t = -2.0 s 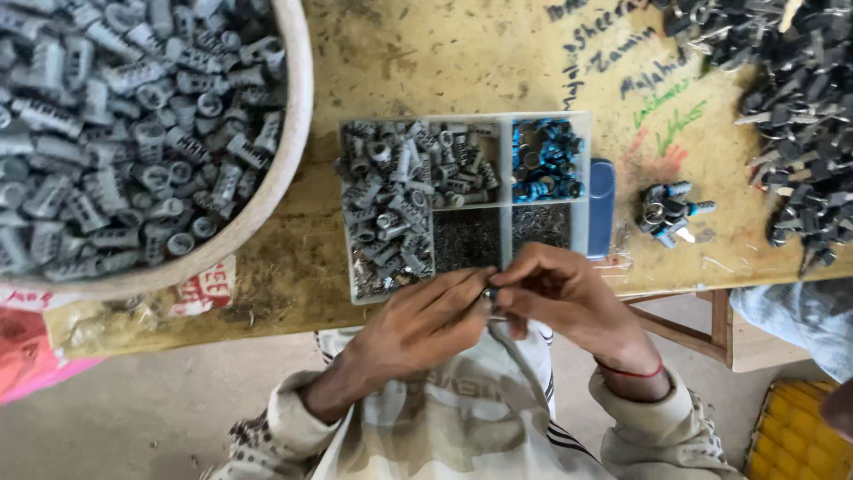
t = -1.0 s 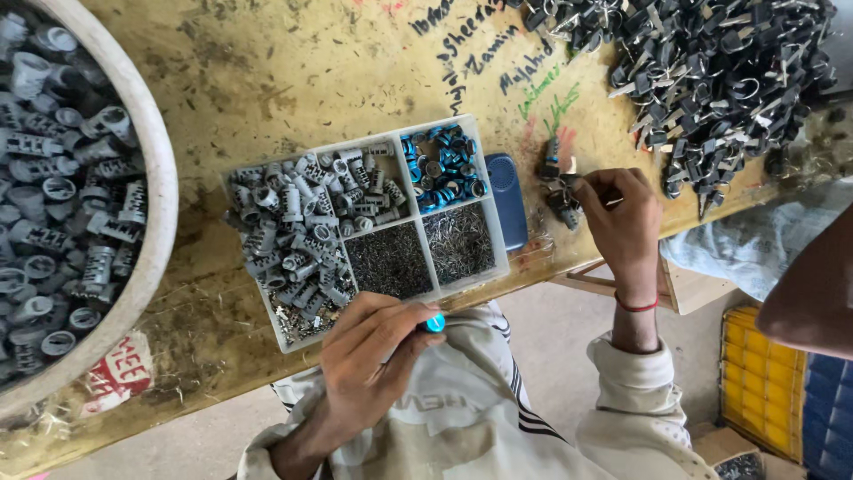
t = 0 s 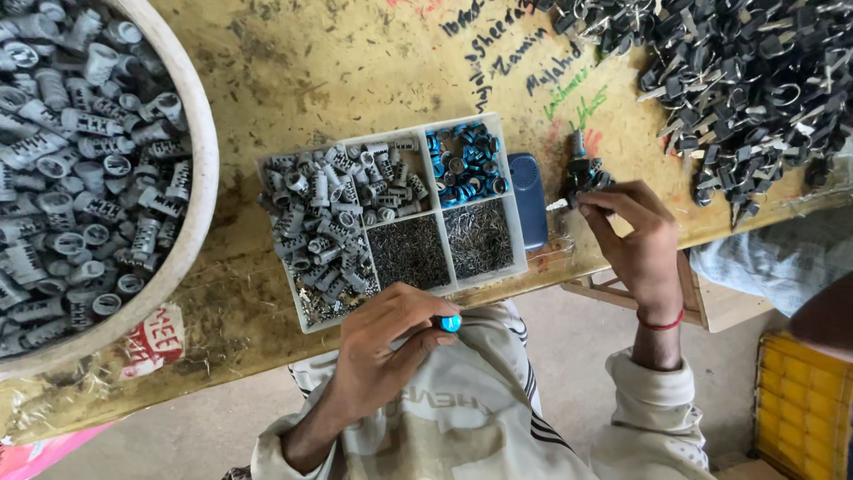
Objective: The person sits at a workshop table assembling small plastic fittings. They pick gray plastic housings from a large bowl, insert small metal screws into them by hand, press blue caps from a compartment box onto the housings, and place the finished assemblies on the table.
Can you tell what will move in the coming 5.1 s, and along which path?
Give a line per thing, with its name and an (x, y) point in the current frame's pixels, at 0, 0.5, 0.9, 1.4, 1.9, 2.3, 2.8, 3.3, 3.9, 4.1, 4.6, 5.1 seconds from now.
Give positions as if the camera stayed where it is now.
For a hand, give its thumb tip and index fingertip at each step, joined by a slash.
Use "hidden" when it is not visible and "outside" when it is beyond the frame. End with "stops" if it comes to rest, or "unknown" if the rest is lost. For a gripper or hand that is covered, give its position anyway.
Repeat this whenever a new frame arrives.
gray housing with blue cap: (449, 323) (449, 324) (470, 311) hidden hidden hidden hidden hidden hidden hidden hidden hidden
bunch of keys with blue-capped cylinders: (584, 177) (624, 200) (582, 261) (557, 291) (581, 186) (590, 184) stops
left hand: (449, 336)/(450, 309) (448, 336)/(455, 310) (466, 324)/(469, 291) (479, 360)/(481, 343) (359, 316)/(355, 301) (352, 318)/(359, 284) (355, 311)/(358, 285) (351, 305)/(355, 288) (436, 268)/(433, 254) (433, 271)/(432, 253) (434, 267)/(434, 259) (429, 270)/(428, 262)
right hand: (586, 210)/(587, 193) (679, 180)/(669, 171) (514, 314)/(496, 285) (507, 350)/(457, 308) (576, 187)/(567, 153) (446, 275)/(434, 249) (452, 250)/(447, 237) (452, 236)/(452, 224) (469, 239)/(449, 226) (465, 238)/(443, 229) (463, 237)/(451, 221) (455, 246)/(451, 240)

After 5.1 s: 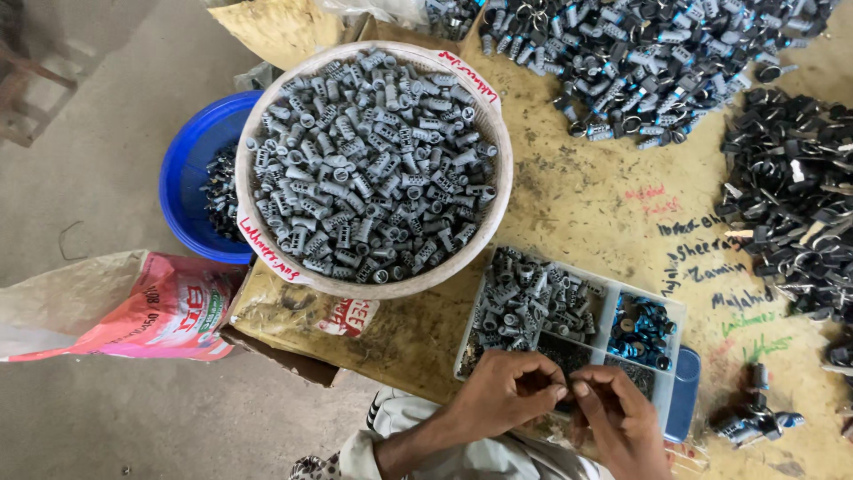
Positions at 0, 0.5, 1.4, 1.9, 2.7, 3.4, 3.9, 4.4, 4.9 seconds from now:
left hand: (558, 394)/(555, 388) (547, 392)/(551, 393) (546, 392)/(547, 393) (550, 406)/(553, 404) (560, 410)/(566, 413) (558, 419)/(562, 417) (556, 418)/(562, 414) (550, 436)/(550, 436) (545, 407)/(551, 413)
right hand: (577, 391)/(573, 384) (583, 387)/(582, 376) (634, 400)/(636, 389) (639, 401)/(639, 386) (577, 434)/(582, 425) (575, 435)/(575, 433) (572, 431)/(579, 426) (565, 445)/(575, 426) (580, 358)/(580, 343)

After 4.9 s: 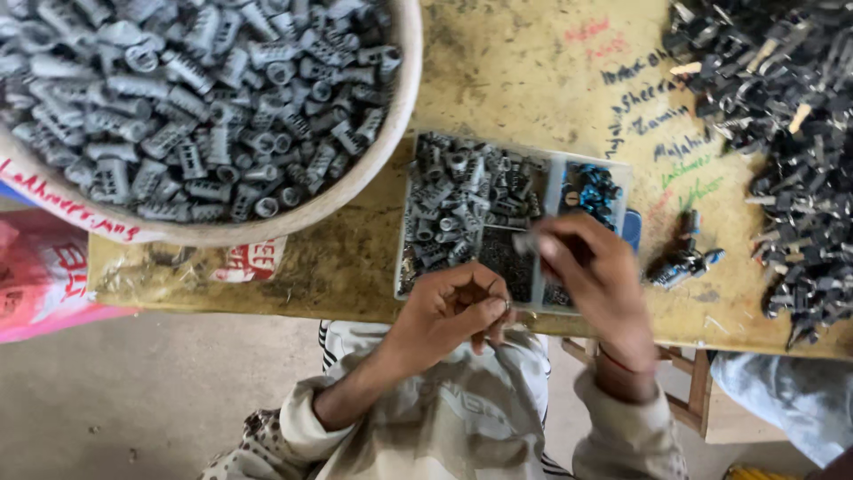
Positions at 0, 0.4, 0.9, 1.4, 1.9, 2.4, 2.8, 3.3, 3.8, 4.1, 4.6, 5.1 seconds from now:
bunch of keys with blue-capped cylinders: (685, 259) (685, 259) (685, 259) (685, 259) (685, 259) (685, 259) (685, 259) (685, 259) (685, 259) (685, 259) (685, 232) (672, 227)
gray slotted housing: (525, 243) (522, 310) (515, 312) (523, 305) (513, 325) (514, 323) (519, 318) (520, 314) (502, 316) (502, 317) (512, 331) (509, 338)
blue cap: hidden hidden hidden hidden hidden hidden (605, 233) (542, 313) (509, 312) (506, 318) (517, 331) (514, 338)
left hand: (496, 304)/(502, 308) (506, 319)/(498, 319) (496, 315)/(491, 315) (512, 337)/(502, 307) (495, 331)/(508, 329) (486, 327)/(503, 323) (503, 328)/(514, 317) (507, 327)/(510, 318) (501, 318)/(509, 278) (504, 327)/(509, 300) (509, 343)/(526, 314) (505, 349)/(522, 321)
right hand: (525, 244)/(524, 227) (536, 318)/(518, 287) (540, 315)/(512, 291) (517, 316)/(523, 285) (587, 188)/(589, 183) (576, 201)/(583, 197) (608, 239)/(601, 226) (552, 320)/(545, 300) (509, 315)/(522, 300) (640, 288)/(625, 272) (688, 267)/(691, 251) (711, 247)/(715, 238)

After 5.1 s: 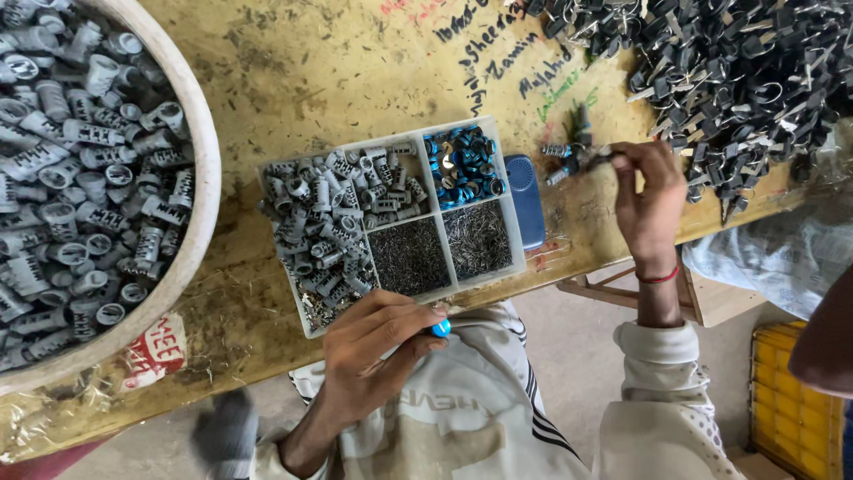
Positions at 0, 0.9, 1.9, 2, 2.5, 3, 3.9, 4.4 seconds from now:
bunch of keys with blue-capped cylinders: (576, 151) (524, 311) hidden hidden hidden hidden hidden hidden
gray slotted housing: (437, 329) (453, 312) hidden hidden hidden hidden hidden hidden
blue cap: (441, 328) (457, 311) hidden hidden hidden hidden hidden hidden
left hand: (441, 339)/(439, 310) (439, 324)/(446, 295) (432, 288)/(428, 264) (396, 292)/(387, 266) (344, 317)/(342, 285) (363, 320)/(367, 299) (355, 328)/(360, 297) (354, 328)/(361, 308)
right hand: (619, 156)/(618, 146) (514, 309)/(501, 271) (524, 132)/(513, 106) (516, 192)/(497, 173) (438, 267)/(436, 249) (438, 259)/(439, 248) stops

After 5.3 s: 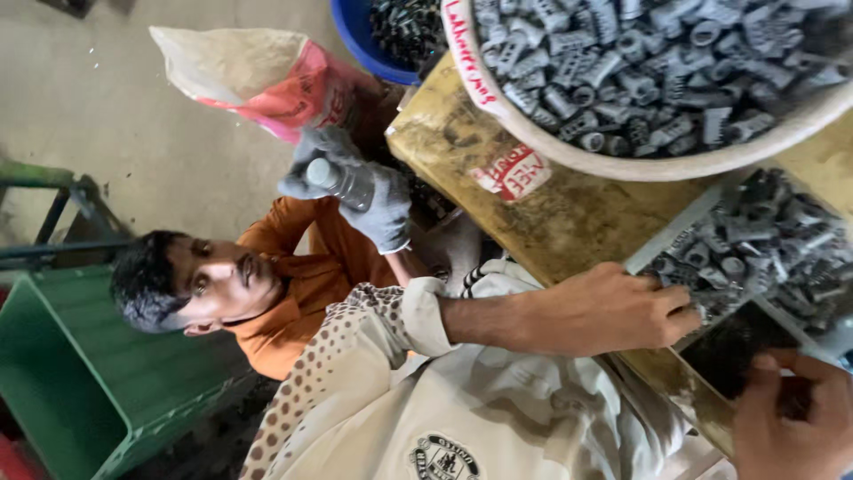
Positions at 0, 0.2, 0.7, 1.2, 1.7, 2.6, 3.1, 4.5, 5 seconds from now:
left hand: (647, 319)/(673, 310) (652, 329)/(695, 318) (691, 358)/(707, 346) (715, 379)/(736, 371) (708, 383)/(745, 366) (687, 377)/(690, 376) (685, 379)/(692, 375) (718, 391)/(723, 401) (711, 397)/(714, 393)
right hand: (765, 375)/(772, 381) (763, 384)/(768, 382) (765, 381)/(762, 389) (736, 387)/(733, 382) (731, 390)/(732, 384) (776, 415)/(794, 413) (771, 407)/(783, 403) (705, 414)/(738, 429) (718, 418)/(719, 424)

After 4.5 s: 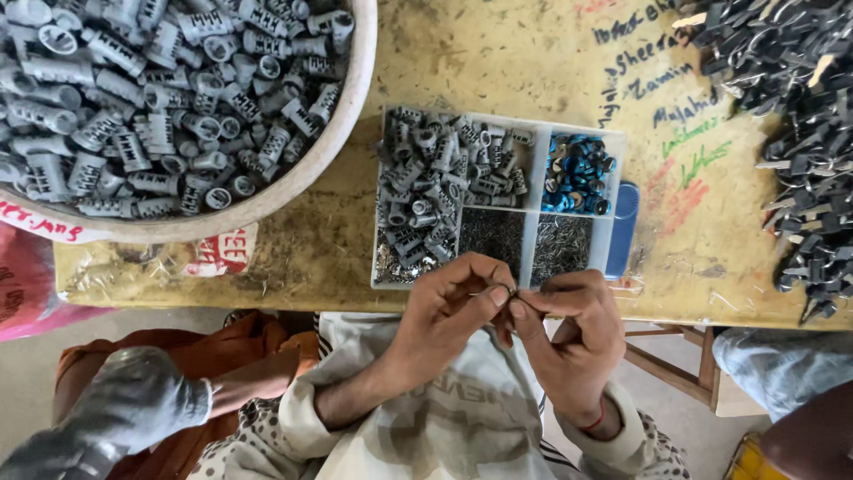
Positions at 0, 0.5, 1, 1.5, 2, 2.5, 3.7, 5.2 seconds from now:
gray slotted housing: hidden hidden hidden (497, 178) (515, 285) (503, 293) (524, 301) (509, 285)
blue cap: hidden hidden hidden hidden hidden hidden (533, 298) (515, 284)
left hand: (497, 291)/(510, 291) (498, 298)/(502, 289) (496, 324)/(496, 318) (492, 311)/(495, 316) (497, 288)/(491, 294) (494, 297)/(489, 293) (494, 324)/(510, 303) (509, 291)/(524, 269)
right hand: (515, 303)/(535, 299) (523, 300)/(527, 303) (510, 328)/(519, 314) (488, 171)/(502, 160) (529, 289)/(520, 267) (522, 295)/(516, 285) (547, 305)/(534, 288) (690, 269)/(662, 265)

